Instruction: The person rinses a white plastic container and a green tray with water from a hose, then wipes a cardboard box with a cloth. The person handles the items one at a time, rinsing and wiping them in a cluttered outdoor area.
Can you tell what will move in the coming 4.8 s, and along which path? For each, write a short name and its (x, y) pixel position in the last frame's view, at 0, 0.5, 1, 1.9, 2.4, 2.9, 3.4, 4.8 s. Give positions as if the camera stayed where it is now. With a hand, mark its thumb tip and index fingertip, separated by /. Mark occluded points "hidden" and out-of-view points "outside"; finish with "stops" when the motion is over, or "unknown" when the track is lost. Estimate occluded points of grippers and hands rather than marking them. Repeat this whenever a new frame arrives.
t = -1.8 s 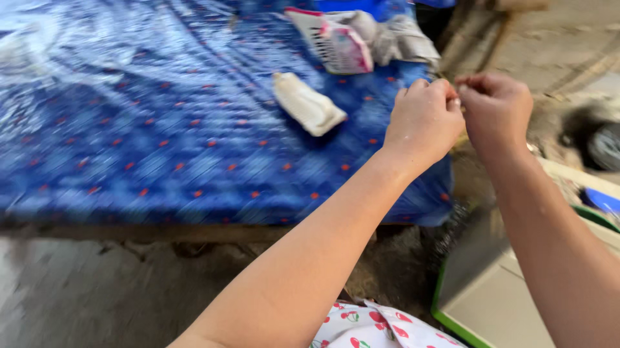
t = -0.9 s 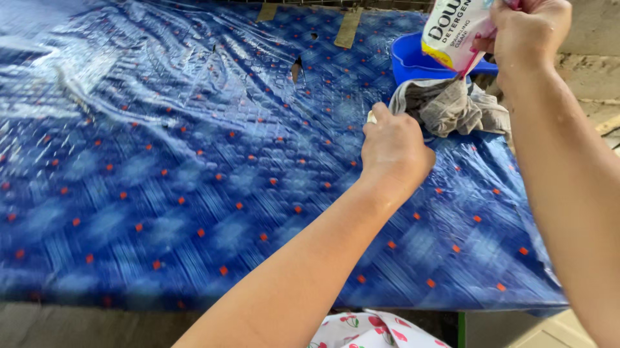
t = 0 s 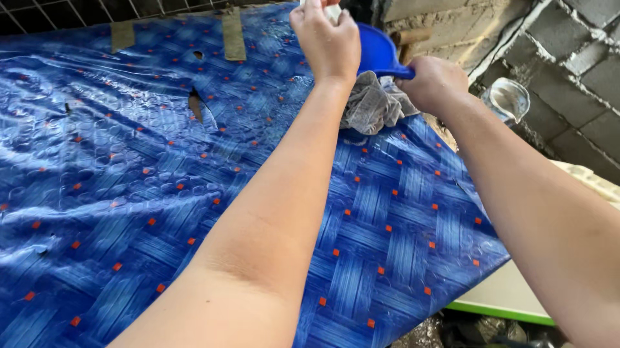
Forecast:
white scrub brush: (331, 14) (420, 51) (477, 95) (261, 16) (265, 40) hidden hidden hidden
white and pink detergent pouch: hidden hidden hidden (287, 18) (287, 39) hidden hidden hidden
blue plastic water dipper: (373, 51) (379, 92) (486, 131) (292, 37) (291, 46) (291, 46) (291, 46) hidden
gray wiping cloth: (375, 102) (375, 102) (375, 102) (312, 153) (252, 107) (394, 170) (513, 256) outside
left hand: (343, 7)/outside (473, 76)/(475, 56) (462, 107)/(451, 80) (210, 133)/(215, 124) (211, 126)/(177, 115) (306, 185)/(295, 169) (554, 273)/(557, 258) outside
right hand: (399, 81)/(408, 77) (442, 153)/(455, 141) (480, 179)/(508, 168) (309, 48)/(323, 38) (253, 134)/(255, 113) (372, 210)/(390, 190) (560, 305)/(561, 293) outside

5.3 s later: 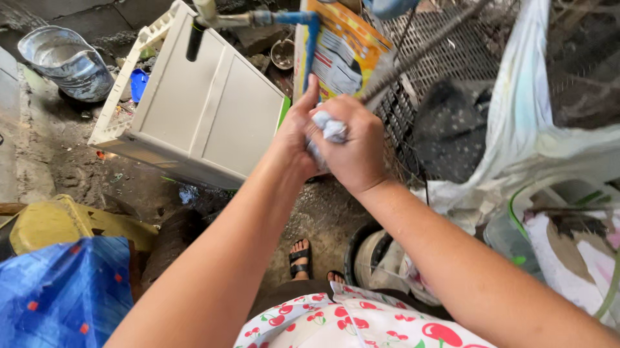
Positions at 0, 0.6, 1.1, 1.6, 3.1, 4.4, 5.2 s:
gray wiping cloth: (326, 132) (286, 97) (264, 44) (263, 17) (481, 190) hidden hidden
left hand: (311, 70)/(337, 101) (292, 64)/(290, 66) (285, 80)/(273, 43) outside outside outside unknown
right hand: (310, 105)/(324, 116) (303, 66)/(302, 69) outside/(279, 28) (286, 52)/(303, 31) outside outside unknown

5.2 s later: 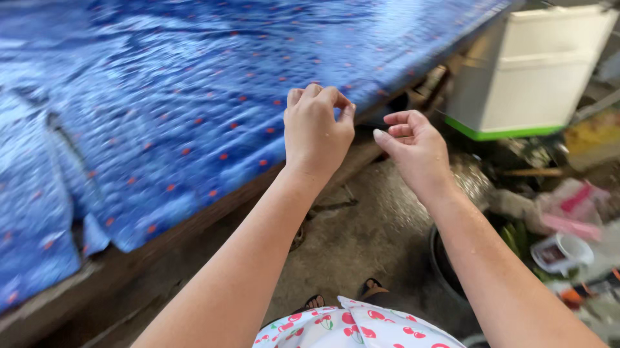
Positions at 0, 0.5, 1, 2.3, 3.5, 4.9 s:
chrome air pump with orange handle and green hose: (596, 287) (596, 287) (596, 287) (596, 287) outside outside
left hand: (351, 108)/(343, 100) (189, 112)/(186, 115) outside outside outside outside
right hand: (380, 133)/(389, 125) (216, 128)/(209, 125) (27, 309)/(16, 315) unknown

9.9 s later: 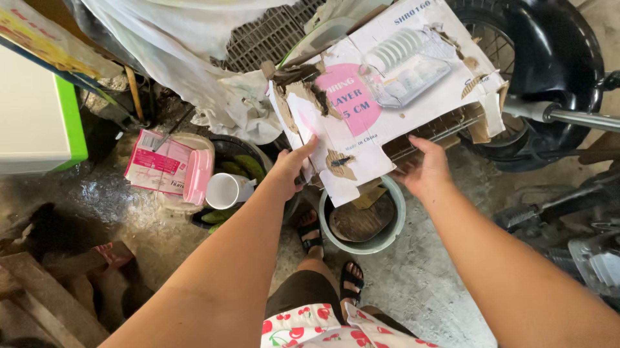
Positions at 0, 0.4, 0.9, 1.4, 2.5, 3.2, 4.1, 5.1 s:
gray wiping cloth: hidden hidden outside outside outside (329, 252) (408, 71) outside
torn cardboard dish rack box: (386, 97) (374, 83) (374, 83) (374, 83) (374, 83) (383, 68) (389, 100) (397, 103)
left hand: (313, 137)/(296, 150) (284, 151)/(283, 154) outside/(13, 202) outside outside (259, 167)/(250, 156) (317, 128)/(296, 131) (312, 123)/(302, 127)
right hand: (413, 135)/(408, 135) (387, 137)/(425, 119) (62, 188)/(50, 182) outside outside (378, 155)/(355, 147) (413, 56)/(418, 24) (412, 3)/outside

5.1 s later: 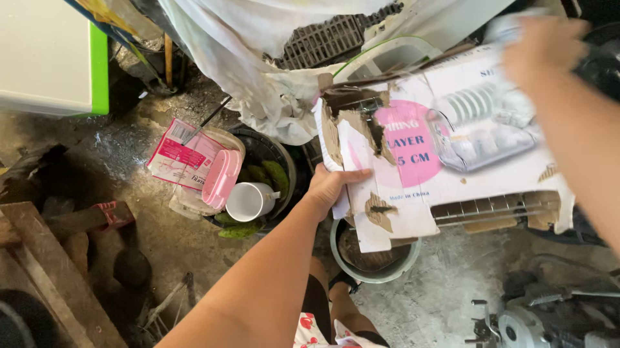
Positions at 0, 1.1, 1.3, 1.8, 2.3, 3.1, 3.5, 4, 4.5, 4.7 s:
gray wiping cloth: (513, 53) (469, 116) (543, 98) (382, 163) (396, 153) (332, 168) (328, 172) (332, 162) (259, 339) outside
torn cardboard dish rack box: (446, 145) (452, 145) (453, 148) (458, 150) (449, 143) (459, 155) (452, 153) (473, 160) (444, 345) outside
left hand: (366, 174)/(350, 167) (365, 167)/(346, 162) (365, 168)/(346, 165) (341, 152)/(357, 158) (329, 152)/(352, 161) (311, 142)/(325, 137) (314, 141)/(339, 153) (334, 136)/(350, 149) (249, 316)/(278, 297) outside
right hand: (507, 54)/(520, 33) (462, 106)/(463, 76) (542, 76)/(556, 48) (369, 197)/(363, 167) (382, 184)/(376, 154) (490, 152)/(521, 131) (585, 152)/(540, 155) (606, 184)/(575, 166) (566, 262)/(529, 232) (508, 300)/(475, 266)

